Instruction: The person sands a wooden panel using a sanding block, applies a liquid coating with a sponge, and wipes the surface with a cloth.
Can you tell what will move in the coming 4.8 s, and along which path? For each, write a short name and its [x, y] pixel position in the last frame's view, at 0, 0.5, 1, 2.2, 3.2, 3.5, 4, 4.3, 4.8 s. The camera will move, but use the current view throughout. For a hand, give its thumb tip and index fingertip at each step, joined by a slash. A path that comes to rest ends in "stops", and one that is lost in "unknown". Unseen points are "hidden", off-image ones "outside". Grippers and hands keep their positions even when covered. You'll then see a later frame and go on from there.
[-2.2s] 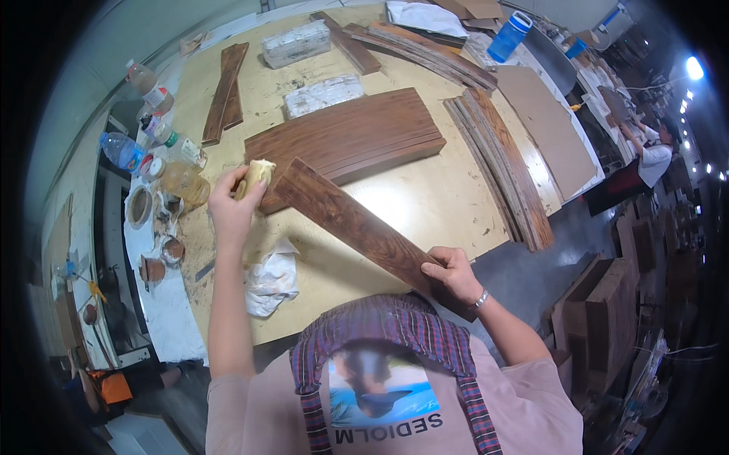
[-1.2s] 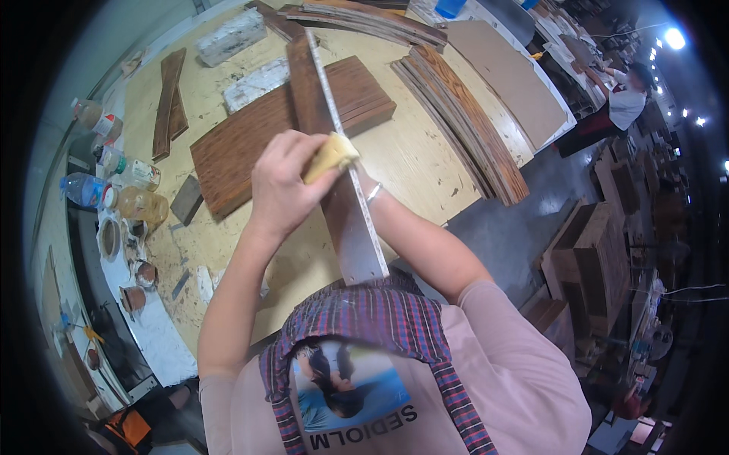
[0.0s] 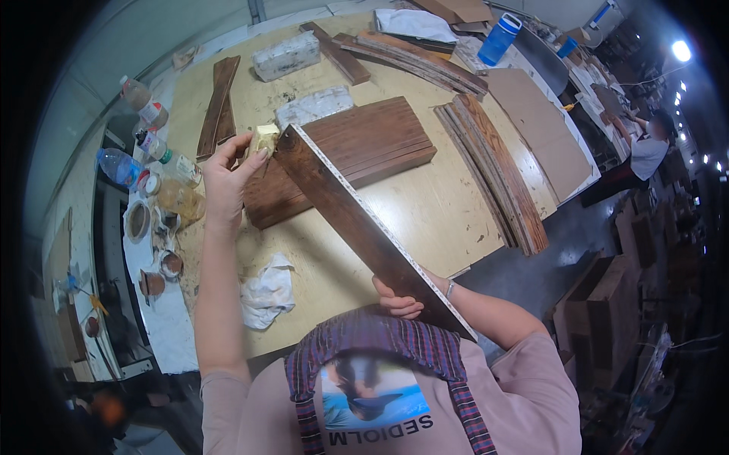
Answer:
dark brown wooden slat: [362, 231] [379, 240] [432, 152] [385, 211] [364, 267] [368, 274] [373, 277] [374, 271] [438, 173]
yellow sanding sponge block: [262, 143] [250, 183] [320, 235] [327, 251] [269, 217] [255, 218] [256, 224] [269, 229] [294, 240]
left hand: [260, 153]/[256, 134] [242, 186]/[249, 170] [315, 235]/[319, 218] [324, 248]/[321, 224] [271, 221]/[263, 197] [267, 225]/[259, 201] [272, 231]/[265, 209] [271, 238]/[266, 214] [296, 252]/[292, 227]
right hand: [387, 273]/[395, 294] [400, 230]/[375, 247] [432, 160]/[426, 149] [391, 229]/[394, 229] [403, 291]/[417, 283] [404, 294]/[420, 286] [404, 293]/[424, 285] [408, 291]/[426, 284] [435, 185]/[436, 183]

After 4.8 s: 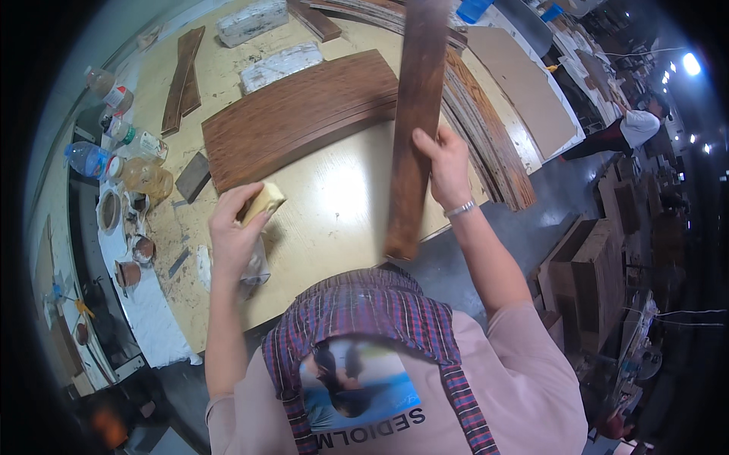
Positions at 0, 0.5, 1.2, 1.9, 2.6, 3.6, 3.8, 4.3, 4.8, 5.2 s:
dark brown wooden slat: [417, 119] [418, 121] [414, 105] [488, 92] [500, 118] stops
glossy brown wooden slat with amber patches: hidden hidden hidden [315, 144] [315, 144] [318, 155] [324, 178] [324, 173] [323, 197] [327, 207]
yellow sanding sponge block: [262, 202] [297, 222] [354, 189] [268, 245] [269, 247] [261, 250] [243, 249] [264, 221] [227, 169] [213, 166]
left hand: [265, 216]/[259, 189] [295, 238]/[302, 216] [346, 208]/[359, 182] [272, 247]/[264, 233] [270, 250]/[263, 236] [259, 249]/[253, 234] [240, 253]/[233, 234] [272, 229]/[256, 204] [232, 174]/[219, 156] [223, 174]/[212, 151]
right hand: [414, 134]/[414, 133] [439, 96]/[438, 91] [425, 97]/[426, 94] [491, 117]/[504, 107] [370, 134]/[369, 116] [337, 154]/[339, 148] [340, 178]/[350, 173] [347, 180]/[347, 195] [359, 212]/[364, 226] [370, 221]/[379, 232]

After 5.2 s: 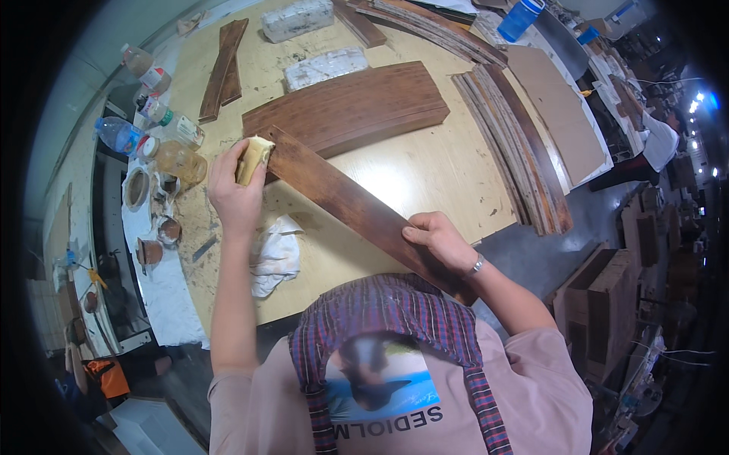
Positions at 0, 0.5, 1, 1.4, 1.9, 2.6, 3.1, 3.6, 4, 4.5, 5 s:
glossy brown wooden slat with amber patches: [362, 213] [395, 118] [426, 121] [433, 121] [412, 131] [362, 227] [372, 229] [381, 225] [397, 230] [417, 220] [434, 165]
yellow sanding sponge block: [254, 160] [393, 259] [357, 233] [365, 229] [306, 205] [269, 171] [253, 175] [255, 199] [252, 201] [297, 163] [329, 175]
left hand: [264, 169]/[256, 145] [376, 262]/[390, 245] [349, 246]/[354, 222] [348, 245]/[357, 225] [300, 218]/[294, 194] [271, 181]/[266, 162] [261, 188]/[253, 166] [265, 212]/[257, 189] [263, 210]/[252, 189] [316, 170]/[302, 149] [328, 183]/[320, 164]
right hand: [403, 230]/[410, 242] [405, 118]/[395, 125] [440, 107]/[432, 108] [445, 111]/[441, 114] [428, 158]/[433, 172] [420, 260]/[432, 261] [428, 261]/[434, 258] [435, 258]/[439, 254] [441, 249]/[449, 267] [439, 259]/[435, 277] [445, 197]/[440, 223]

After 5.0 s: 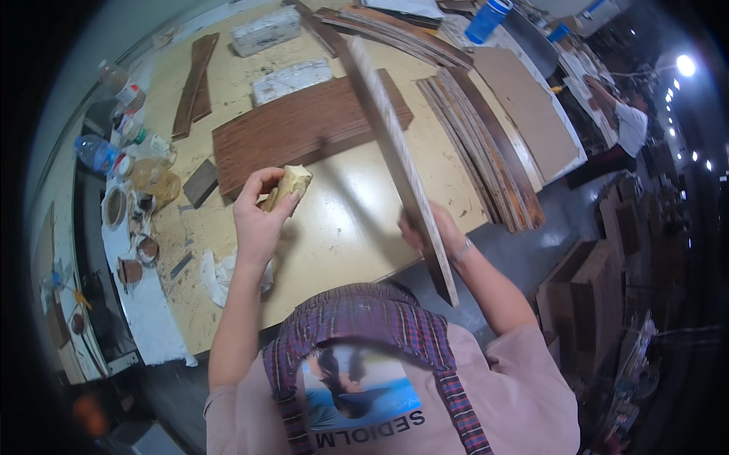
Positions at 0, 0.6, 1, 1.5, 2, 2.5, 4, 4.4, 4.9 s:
glossy brown wooden slat with amber patches: [399, 171] [344, 181] [347, 191] [355, 201] [343, 195] [327, 162] [345, 120] [361, 122] [377, 133]
yellow sanding sponge block: [288, 188] [328, 147] [329, 155] [213, 179] [177, 253] [161, 305] stops
crumpled white cloth: [221, 276] [221, 276] [221, 276] [221, 276] [221, 276] [229, 146] [257, 224] stops
left hand: [293, 195]/[284, 177] [336, 166]/[333, 142] [328, 165]/[326, 142] [219, 185]/[206, 176] [180, 286]/[165, 282] [231, 165]/[226, 146] [307, 235]/[310, 221] [316, 250]/[313, 228] [188, 265]/[182, 259]
right hand: [411, 202]/[408, 228] [328, 165]/[327, 191] [349, 201]/[354, 226] [376, 234]/[384, 260] [366, 221]/[370, 247] [333, 179]/[328, 210] [392, 82]/[332, 85] [411, 95]/[335, 93] [422, 110]/[357, 103]

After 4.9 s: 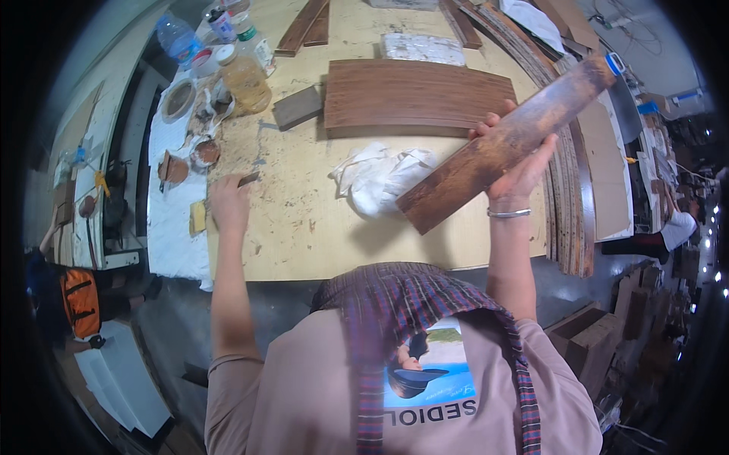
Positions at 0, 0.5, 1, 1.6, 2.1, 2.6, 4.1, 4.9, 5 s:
glossy brown wooden slat with amber patches: [510, 139] [479, 166] [457, 181] [437, 214] [432, 211] hidden [426, 216] stops
thin dark metal scraper blade: [247, 179] [301, 174] [388, 199] [359, 227] [350, 227] [353, 228] hidden hidden hidden
left hand: [247, 185]/[243, 176] [292, 183]/[296, 186] [369, 210]/[374, 199] [341, 238]/[348, 232] [325, 233]/[330, 227] [328, 239]/[331, 235] [340, 258]/[344, 256] [328, 260]/[333, 256] [324, 252]/[329, 248]
right hand: [554, 139]/[505, 104] [520, 160]/[482, 134] [497, 176]/[459, 158] [399, 249]/[403, 241] [369, 246]/[369, 215] unknown

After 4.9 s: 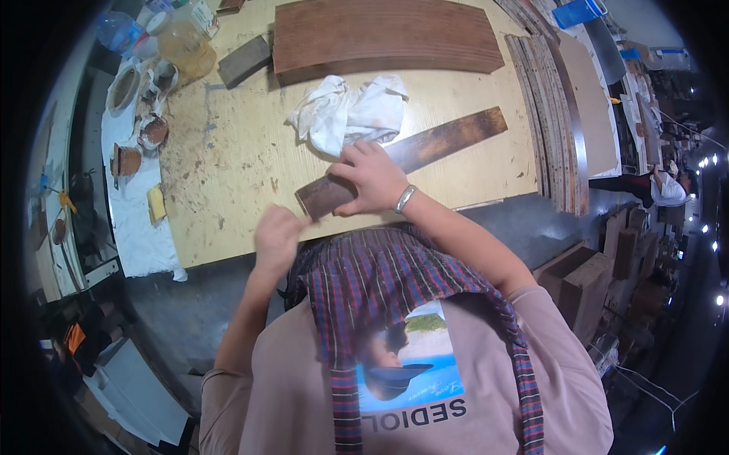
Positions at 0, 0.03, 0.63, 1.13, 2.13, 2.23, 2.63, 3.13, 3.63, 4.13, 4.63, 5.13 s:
glossy brown wooden slat with amber patches: [404, 157] [403, 156] [409, 155] [412, 154] [492, 56] [495, 57] [514, 75] [515, 79] [506, 81] [499, 79] [494, 87] [459, 90]
yellow sanding sponge block: [156, 204] [156, 204] [156, 204] [156, 204] [266, 156] [315, 139] [398, 195] [394, 178] [376, 124] [393, 167] [156, 209] [154, 213]
crumpled white cloth: [347, 114] [347, 114] [347, 114] [347, 114] [347, 114] [347, 114] [347, 114] [347, 114] [347, 114] [347, 114] [347, 114] [375, 108]
left hand: [298, 221]/[303, 216] [293, 213]/[297, 208] [303, 199]/[294, 186] [313, 175]/[322, 183] [268, 175]/[251, 138] [310, 165]/[299, 118] [364, 198]/[376, 157] [352, 197]/[368, 154] [345, 152]/[345, 107] [346, 181]/[351, 137] [164, 206]/[148, 198] [334, 140]/[336, 116]
right hand: [341, 208]/[337, 172] [341, 209]/[337, 172] [340, 210]/[337, 173] [394, 205]/[381, 187] [488, 55]/[461, 37] [492, 53]/[464, 34] [509, 69]/[485, 46] [511, 74]/[487, 52] [499, 78]/[475, 57] [495, 76]/[471, 56] [482, 96]/[454, 76] [450, 113]/[419, 103]

